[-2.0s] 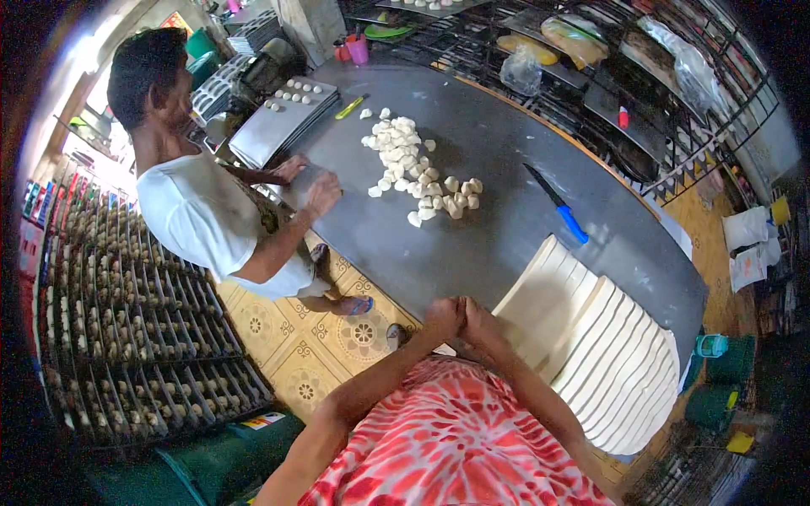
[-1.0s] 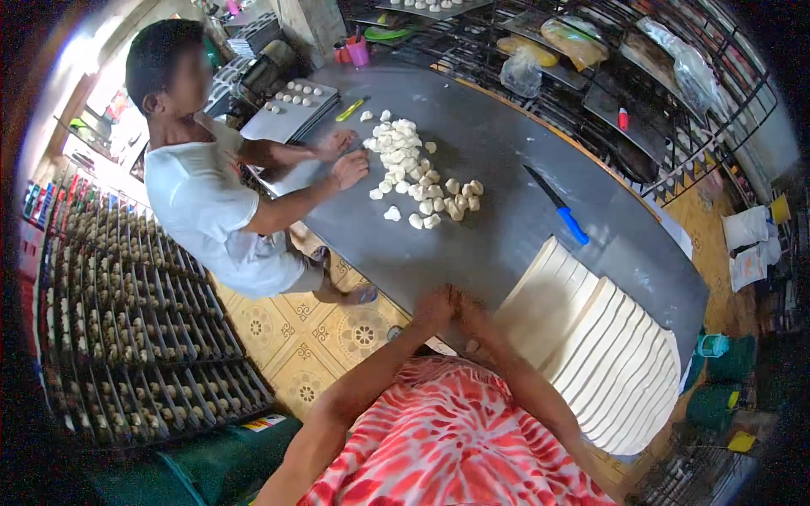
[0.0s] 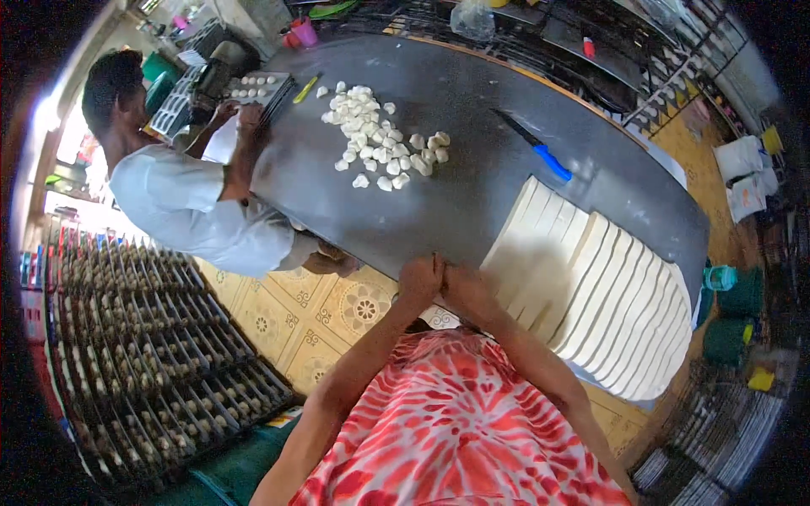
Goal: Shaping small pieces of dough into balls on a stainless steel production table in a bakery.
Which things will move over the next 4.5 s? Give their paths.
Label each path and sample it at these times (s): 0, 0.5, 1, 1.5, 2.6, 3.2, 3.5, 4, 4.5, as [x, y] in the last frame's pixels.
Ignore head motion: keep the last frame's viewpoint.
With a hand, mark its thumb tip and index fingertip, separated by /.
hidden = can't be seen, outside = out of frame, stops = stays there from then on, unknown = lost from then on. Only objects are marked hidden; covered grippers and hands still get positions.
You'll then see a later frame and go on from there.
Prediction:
short dough strip: [439, 315] [416, 293] hidden hidden hidden hidden hidden hidden hidden
long dough strip: [576, 278] [576, 278] [576, 278] [575, 277] [493, 274] [488, 298] [488, 293] [498, 292] [508, 298]
left hand: [439, 260]/[431, 262] [402, 199]/[395, 185] [531, 266]/[533, 258] [584, 228]/[580, 217] [420, 278]/[413, 266] [426, 263]/[423, 274] [403, 222]/[386, 208] [429, 267]/[426, 276] [428, 232]/[421, 227]
right hand: [441, 288]/[444, 278] [411, 281]/[414, 277] [518, 331]/[521, 326] [536, 330]/[539, 328] [547, 287]/[551, 279] [435, 287]/[436, 287] [422, 277]/[427, 269] [434, 284]/[434, 273] [438, 263]/[439, 244]

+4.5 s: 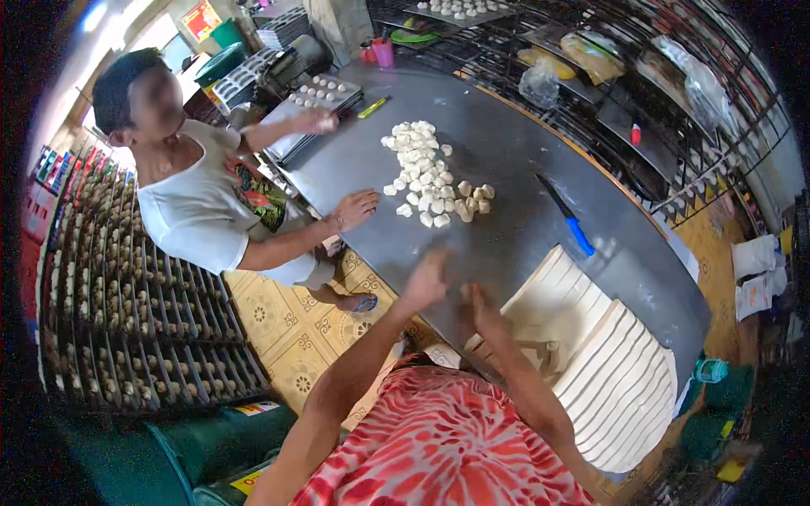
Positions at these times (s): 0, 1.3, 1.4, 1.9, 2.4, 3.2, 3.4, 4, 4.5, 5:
long dough strip: [513, 349] [514, 358] [507, 359] [519, 358] [501, 354] [495, 357] [515, 364] [452, 354] stops
left hand: [453, 273]/[448, 267] [456, 285]/[450, 296] [456, 266]/[448, 270] [467, 306]/[458, 310] [463, 272]/[457, 259] [458, 277]/[455, 261] [462, 316]/[459, 311] [467, 278]/[460, 258] [460, 284]/[450, 291] [468, 323]/[466, 313]
right hand: [456, 303]/[461, 287] [450, 316]/[458, 315] [453, 315]/[461, 312] [464, 323]/[470, 313] [470, 302]/[476, 289] [466, 303]/[469, 293] [469, 324]/[474, 302] [470, 308]/[472, 290] [457, 319]/[462, 316] [461, 328]/[465, 308]

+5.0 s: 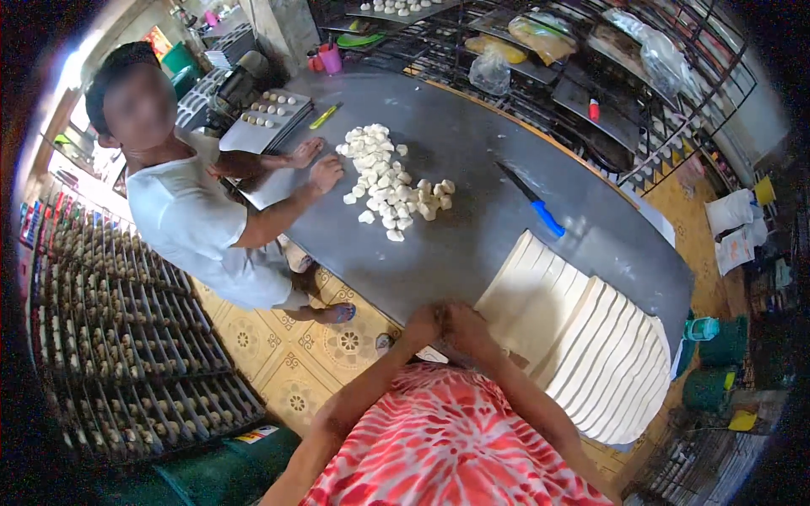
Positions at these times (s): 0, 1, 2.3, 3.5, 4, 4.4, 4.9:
long dough strip: [437, 354] [433, 353] [457, 329] [447, 343] [443, 354] [446, 332] [453, 341]
left hand: [446, 321]/[443, 311] [430, 301]/[421, 301] [457, 307]/[456, 299] [434, 267]/[425, 262] [450, 309]/[441, 308] [432, 259]/[422, 253] [451, 292]/[445, 301]
right hand: [440, 327]/[441, 307] [427, 328]/[431, 315] [450, 332]/[447, 290] [442, 321]/[443, 313] [446, 325]/[446, 305] [439, 310]/[438, 294] [451, 317]/[454, 304]

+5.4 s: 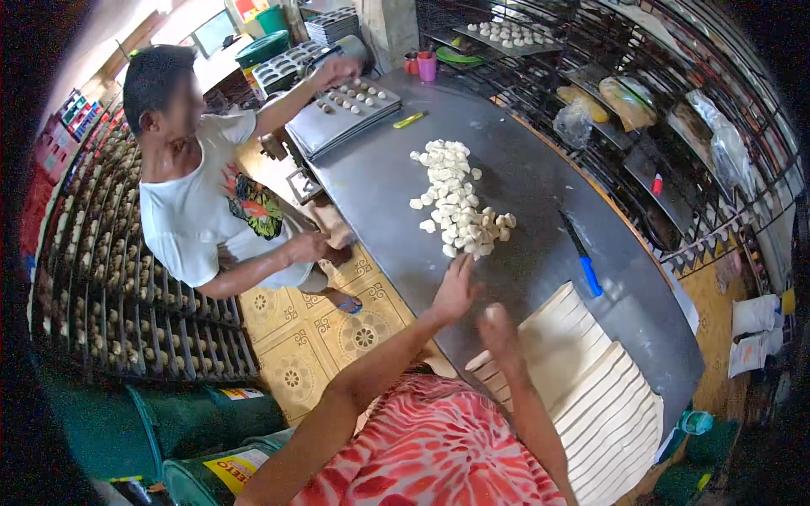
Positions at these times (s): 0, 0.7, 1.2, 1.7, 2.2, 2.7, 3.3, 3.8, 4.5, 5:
long dough strip: [481, 358] [484, 338] [458, 370] [453, 341] [453, 373] [463, 324] hidden hidden hidden hidden
pile of small dough pieces: [458, 201] [458, 201] [458, 201] [458, 201] [458, 201] [458, 201] [458, 201] [453, 196] [456, 183] [456, 183]
left hand: [479, 292]/[471, 283] [486, 291]/[479, 292] [479, 341]/[476, 333] [468, 286]/[458, 272] [478, 328]/[470, 332] [463, 281]/[457, 265] [441, 312]/[441, 305] [471, 245]/[467, 211] [443, 304]/[449, 293] [598, 342]/[601, 324]
right hand: [487, 328]/[477, 321] [470, 339]/[477, 332] [470, 352]/[478, 331] [458, 340]/[464, 322] [470, 348]/[475, 339] [454, 345]/[456, 330] [483, 340]/[490, 332] [477, 223]/[489, 226] [473, 339]/[480, 329] [579, 401]/[577, 395]

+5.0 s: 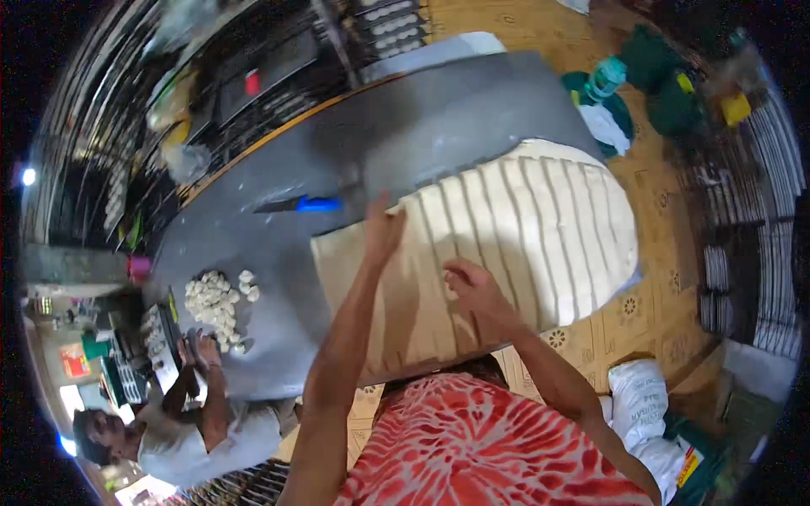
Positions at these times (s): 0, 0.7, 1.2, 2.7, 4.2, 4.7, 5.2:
long dough strip: [430, 268] [398, 289] [356, 363] [374, 360] [372, 352] [380, 356] [378, 365]
left hand: [402, 214]/[387, 198] [359, 325]/[350, 316] [335, 353]/[326, 342] [360, 366]/[355, 357] [301, 344]/[304, 344] [342, 358]/[349, 364] [330, 349]/[322, 343]
right hand: [448, 279]/[445, 271] [437, 327]/[448, 298] [395, 386]/[398, 370] [341, 386]/[327, 375] [348, 358]/[341, 348] [340, 373]/[337, 362] [337, 366]/[323, 351]

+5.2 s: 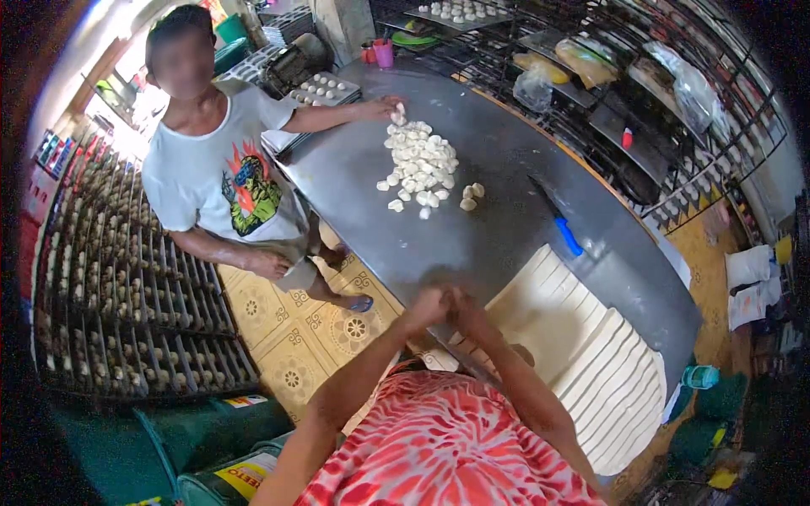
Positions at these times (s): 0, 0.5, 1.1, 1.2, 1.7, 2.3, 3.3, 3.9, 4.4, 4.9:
long dough strip: [487, 354] [476, 350] [490, 352] [487, 352] [484, 357] [446, 360] [442, 360] [449, 363] [455, 345] [446, 362]
left hand: [446, 297]/[443, 287] [441, 279]/[432, 288] [449, 314]/[441, 309] [443, 300]/[435, 298] [450, 315]/[444, 311] [445, 294]/[441, 283] [454, 312]/[448, 316] [454, 313]/[448, 310] [439, 266]/[434, 263] [446, 302]/[436, 311]
right hand: [446, 314]/[450, 295] [439, 320]/[448, 320] [450, 325]/[449, 320] [443, 324]/[445, 325] [448, 320]/[453, 303] [441, 310]/[445, 296] [444, 329]/[448, 314] [441, 325]/[449, 308] [441, 303]/[449, 288] [436, 331]/[442, 324]

